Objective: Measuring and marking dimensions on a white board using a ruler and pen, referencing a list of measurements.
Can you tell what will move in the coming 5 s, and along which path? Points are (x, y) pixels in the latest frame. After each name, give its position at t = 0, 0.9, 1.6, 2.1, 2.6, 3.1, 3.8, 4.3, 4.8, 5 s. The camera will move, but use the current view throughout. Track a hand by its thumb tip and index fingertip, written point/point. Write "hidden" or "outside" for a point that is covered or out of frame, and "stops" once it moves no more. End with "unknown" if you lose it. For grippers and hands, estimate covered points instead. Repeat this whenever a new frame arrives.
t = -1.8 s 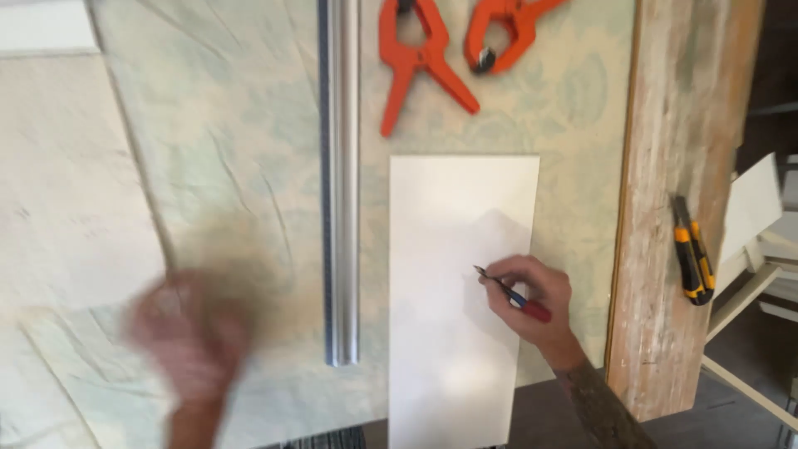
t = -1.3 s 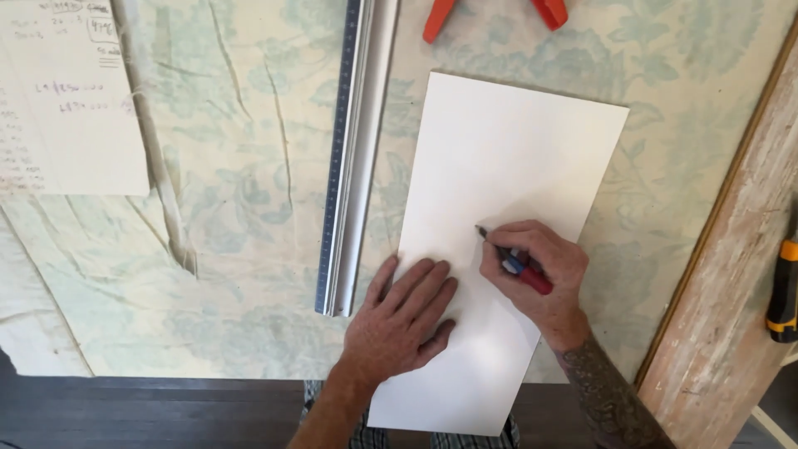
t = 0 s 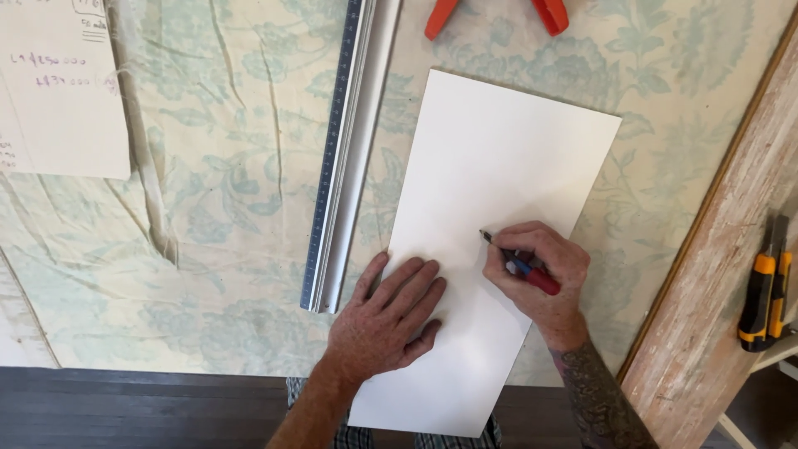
red and blue pen: (521, 263) (530, 257) (562, 268) (490, 127) outside outside outside outside outside outside
white rectangular board: (474, 256) (474, 256) (474, 256) (474, 256) (417, 41) outside outside stops
right hand: (490, 244)/(497, 245) (499, 240)/(504, 242) (535, 245)/(536, 247) unknown

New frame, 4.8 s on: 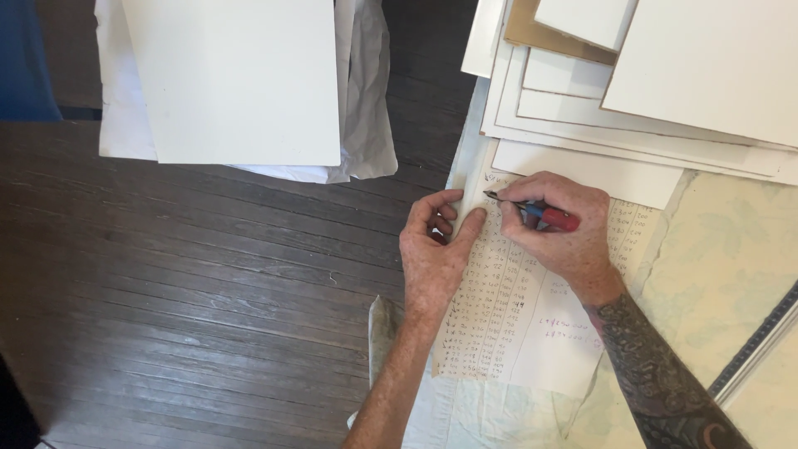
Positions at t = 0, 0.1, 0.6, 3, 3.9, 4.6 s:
red and blue pen: (534, 210) (530, 208) (567, 207) (596, 315) (548, 254) (537, 322)
left hand: (484, 214)/(462, 193) (483, 213)/(461, 192) (482, 214)/(460, 194) (323, 440)/(333, 425) (485, 346)/(468, 318) (484, 345)/(465, 318)
right hand: (497, 202)/(500, 196) (493, 202)/(498, 196) (524, 202)/(529, 198) (575, 307)/(588, 282) (534, 251)/(539, 239) (527, 311)/(536, 317)

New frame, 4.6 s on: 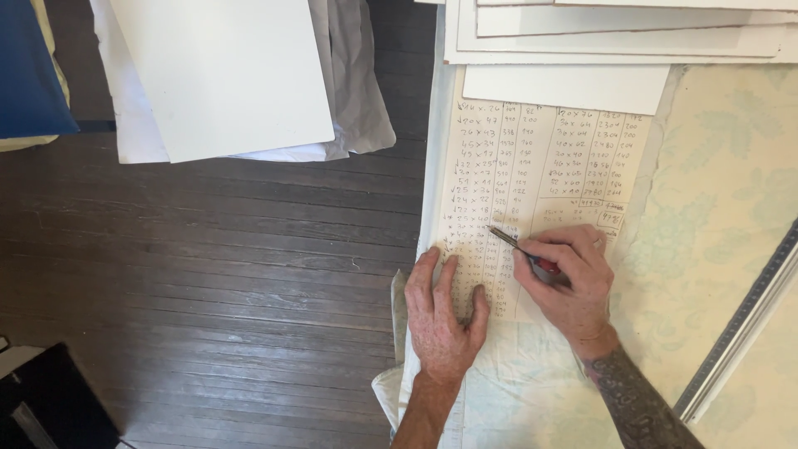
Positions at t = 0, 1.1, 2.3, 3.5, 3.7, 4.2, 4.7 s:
red and blue pen: (526, 254) (514, 238) (518, 256) (521, 247) (518, 251) (516, 254) (504, 266)
left hand: (477, 284)/(453, 258) (478, 286)/(439, 260) (471, 302)/(427, 270) stops
right hand: (517, 246)/(524, 248) (499, 233)/(505, 226) (506, 249)/(513, 245) (511, 240)/(516, 240) (506, 248)/(514, 249) (504, 251)/(513, 253) (491, 262)/(498, 263)

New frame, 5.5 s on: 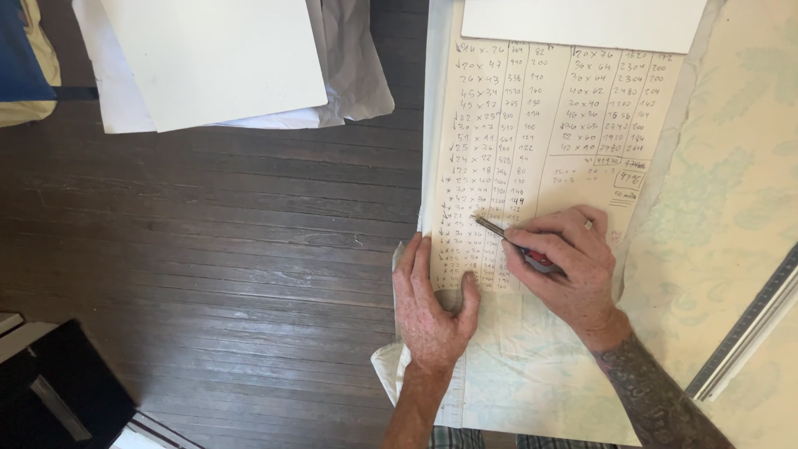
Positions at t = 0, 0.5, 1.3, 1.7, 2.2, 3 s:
red and blue pen: (515, 242) (508, 256) (515, 296) stops
left hand: (468, 273)/(425, 241) (461, 281)/(427, 238) (439, 290)/(423, 267) (441, 288)/(428, 268) (460, 290)/(423, 267) (459, 291)/(428, 268)
right hand: (503, 236)/(513, 239) (498, 252)/(500, 254) (504, 290)/(510, 294) stops

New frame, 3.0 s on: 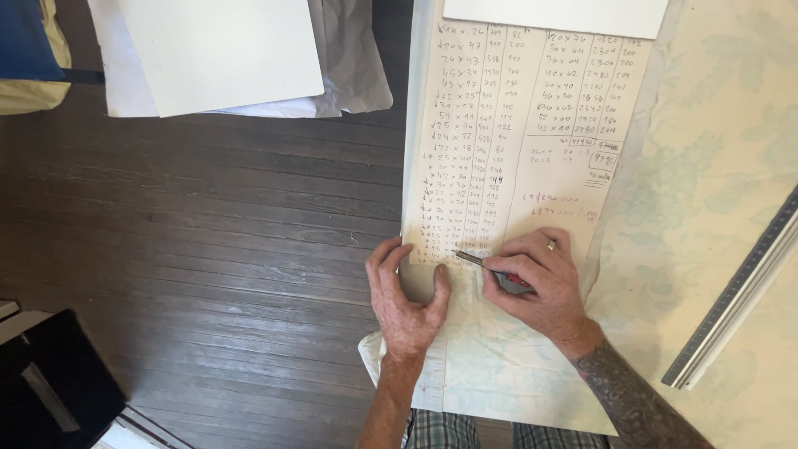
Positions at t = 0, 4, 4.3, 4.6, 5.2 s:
red and blue pen: (494, 268) hidden hidden outside outside
long white board: hidden outside outside (709, 407) (705, 398)
long metal ruler with blue edge: (736, 297) (736, 297) (736, 297) (736, 297) outside
left hand: (441, 267)/(410, 243) outside (627, 434)/(618, 433) (539, 373)/(537, 362) (550, 359)/(554, 354)

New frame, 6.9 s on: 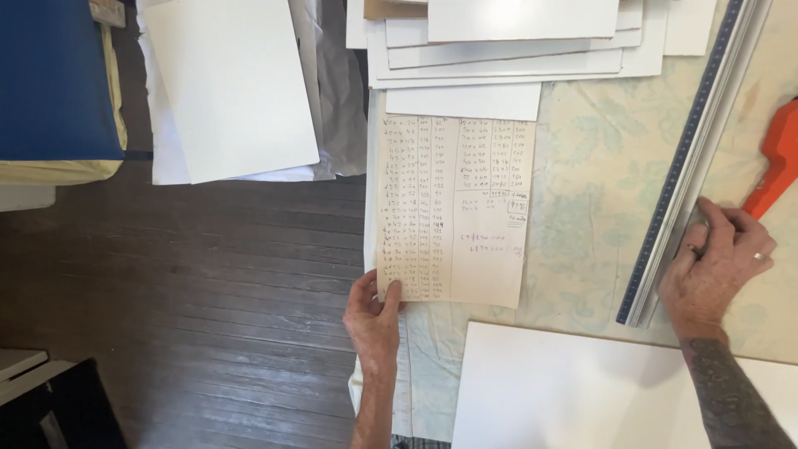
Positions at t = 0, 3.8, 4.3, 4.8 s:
left hand: (396, 283)/(380, 273) (412, 310)/(395, 283) (407, 312)/(401, 288) (401, 312)/(398, 284)

